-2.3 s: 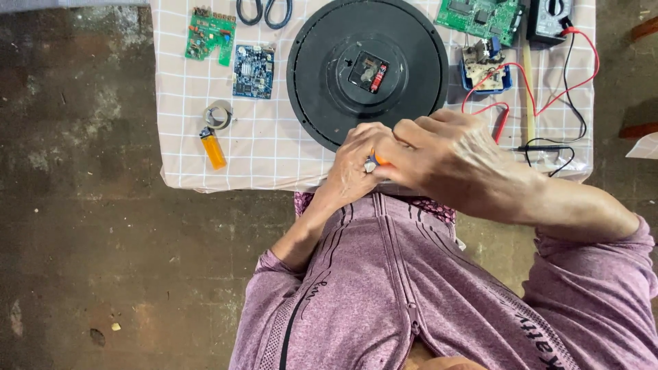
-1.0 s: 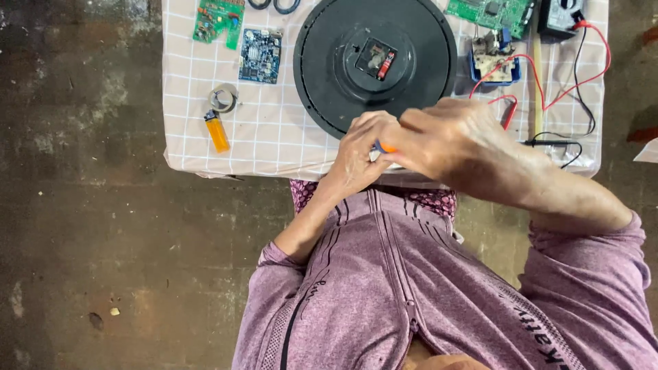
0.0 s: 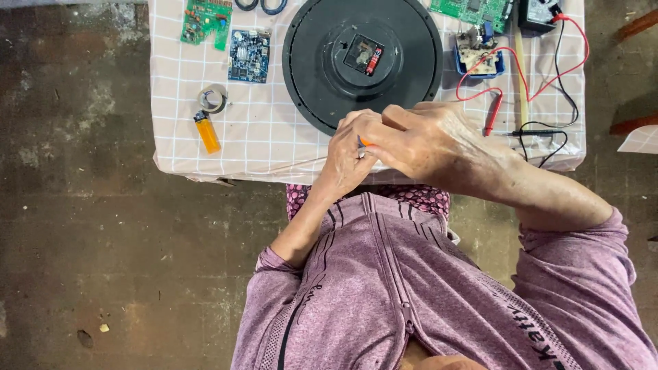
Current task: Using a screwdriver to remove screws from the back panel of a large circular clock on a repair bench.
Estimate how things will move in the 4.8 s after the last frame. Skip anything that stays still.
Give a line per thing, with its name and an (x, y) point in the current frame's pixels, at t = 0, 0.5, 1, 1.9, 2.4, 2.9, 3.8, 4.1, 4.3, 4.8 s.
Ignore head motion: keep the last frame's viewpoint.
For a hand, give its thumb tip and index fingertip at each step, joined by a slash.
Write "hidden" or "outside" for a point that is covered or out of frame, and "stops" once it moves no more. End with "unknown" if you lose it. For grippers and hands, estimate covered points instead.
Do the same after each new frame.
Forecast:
orange and blue screwdriver: (366, 142) (380, 124) (390, 125) (374, 146) (386, 134) (385, 120) (381, 120) (380, 122) (370, 136) (382, 126)
left hand: (386, 142)/(385, 124) (388, 137)/(388, 124) (393, 138)/(393, 124) (388, 140)/(384, 131) (392, 138)/(386, 137) (397, 138)/(389, 127) (383, 147)/(388, 120) (389, 144)/(390, 121) (383, 155)/(391, 123) (388, 146)/(392, 123)
right hand: (367, 150)/(379, 142) (382, 138)/(388, 142) (395, 135)/(394, 140) (376, 149)/(376, 141) (377, 148)/(368, 135) (383, 140)/(392, 137) (374, 134)/(383, 128) (404, 118)/(372, 125) (366, 150)/(384, 126) (397, 129)/(376, 129)

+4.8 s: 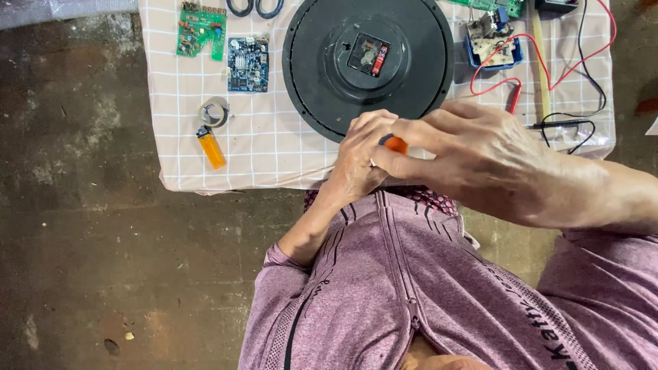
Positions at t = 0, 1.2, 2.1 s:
orange and blue screwdriver: (394, 145) (402, 133) (391, 139)
right hand: (410, 147)/(387, 148) (409, 128)/(395, 136) (383, 158)/(413, 132)

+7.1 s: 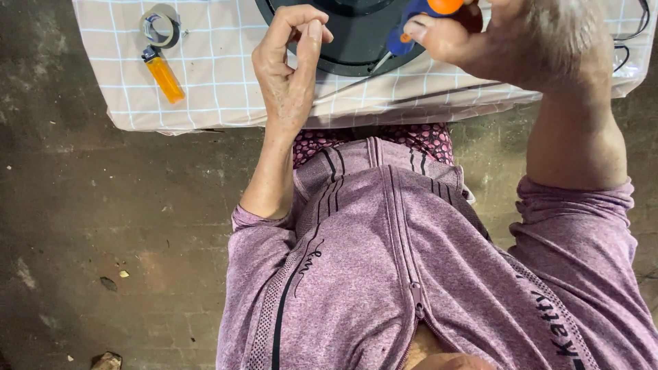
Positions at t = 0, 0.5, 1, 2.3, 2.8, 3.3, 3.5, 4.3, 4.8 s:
orange and blue screwdriver: (413, 25) hidden hidden (389, 62) (391, 39) (380, 44) (385, 36) (386, 51) (373, 71)
left hand: (314, 25)/(327, 24) (314, 32)/(327, 29) (359, 62)/(355, 29) (401, 89)/(396, 39) (391, 80)/(389, 47) (383, 75)/(388, 38) (398, 72)/(392, 59) (389, 69)/(393, 40) (387, 72)/(387, 65)

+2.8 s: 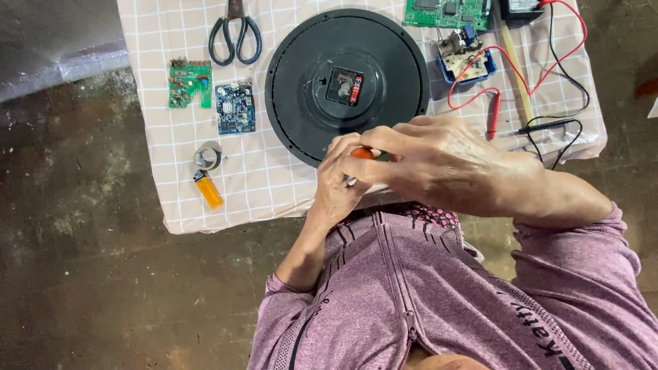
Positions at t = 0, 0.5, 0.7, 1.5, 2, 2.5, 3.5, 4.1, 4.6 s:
orange and blue screwdriver: (361, 156) (357, 159) (358, 155) (360, 161) (353, 173) (358, 172) (351, 171) (357, 155) (360, 137)
left hand: (376, 174)/(371, 151) (367, 172)/(369, 145) (379, 168)/(375, 159) (373, 166)/(373, 145) (373, 167)/(372, 162) (378, 171)/(373, 154) (369, 169)/(363, 166) (365, 167)/(361, 166) (367, 176)/(365, 152)
right hand: (367, 172)/(350, 164) (347, 170)/(366, 150) (368, 159)/(342, 165) (350, 169)/(365, 153) (351, 177)/(341, 160) (354, 172)/(351, 168) (358, 172)/(345, 162) (343, 167)/(347, 158) (360, 175)/(330, 161)

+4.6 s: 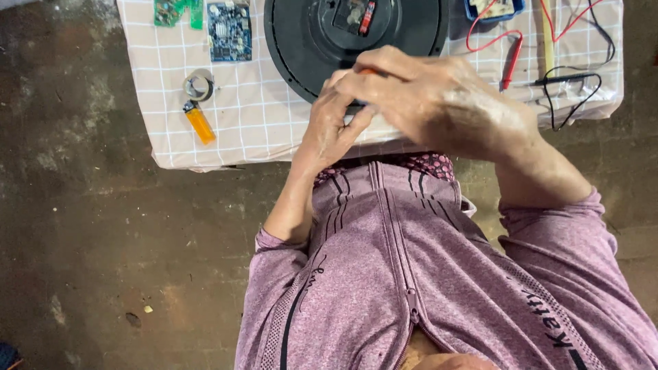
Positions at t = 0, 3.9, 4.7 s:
orange and blue screwdriver: (367, 75) (262, 95) (262, 95)
left hand: (375, 108)/(374, 83) (273, 10)/outside outside

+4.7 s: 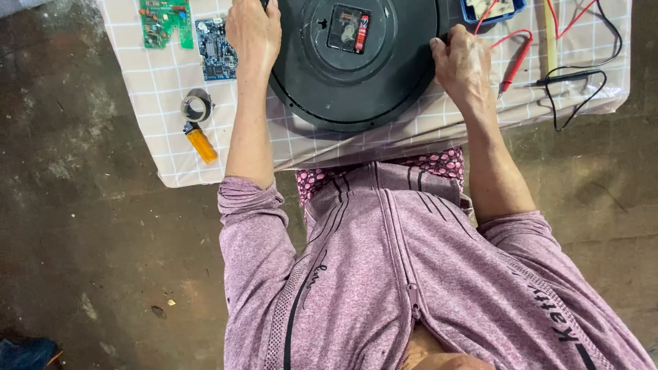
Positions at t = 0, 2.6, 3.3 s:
large round black clock: (351, 39) (345, 84) (347, 82)
left hand: outside (233, 79)/(233, 73) (275, 119)/(284, 110)
right hand: (435, 38)/(450, 49) (435, 45)/(442, 24) (427, 40)/(438, 20)

